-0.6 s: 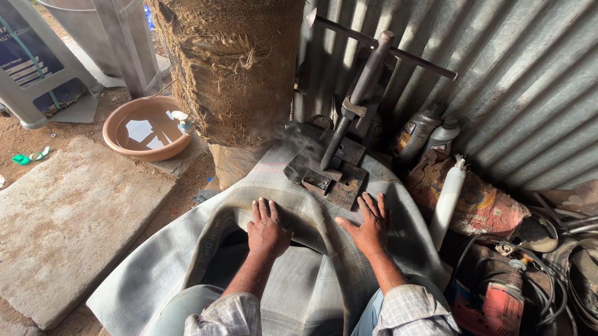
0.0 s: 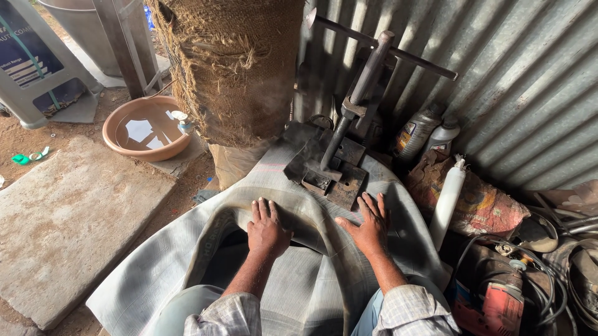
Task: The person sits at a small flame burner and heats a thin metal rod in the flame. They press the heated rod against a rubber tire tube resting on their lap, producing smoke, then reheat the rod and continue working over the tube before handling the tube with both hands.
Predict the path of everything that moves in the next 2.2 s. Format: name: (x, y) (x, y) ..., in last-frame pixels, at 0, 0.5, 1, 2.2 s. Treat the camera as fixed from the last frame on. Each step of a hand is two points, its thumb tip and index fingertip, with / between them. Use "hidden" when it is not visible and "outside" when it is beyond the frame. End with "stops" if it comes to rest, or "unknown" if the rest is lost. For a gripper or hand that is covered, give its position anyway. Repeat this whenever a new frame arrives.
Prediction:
large grey rubber tire tube: (294, 238) (294, 238) (292, 243) (283, 253)
left hand: (291, 234)/(269, 200) (292, 231)/(270, 200) (286, 244)/(262, 206) outside/(180, 332)
right hand: (336, 222)/(359, 200) (373, 181)/(370, 210) (354, 226)/(368, 239) (292, 270)/(297, 258)

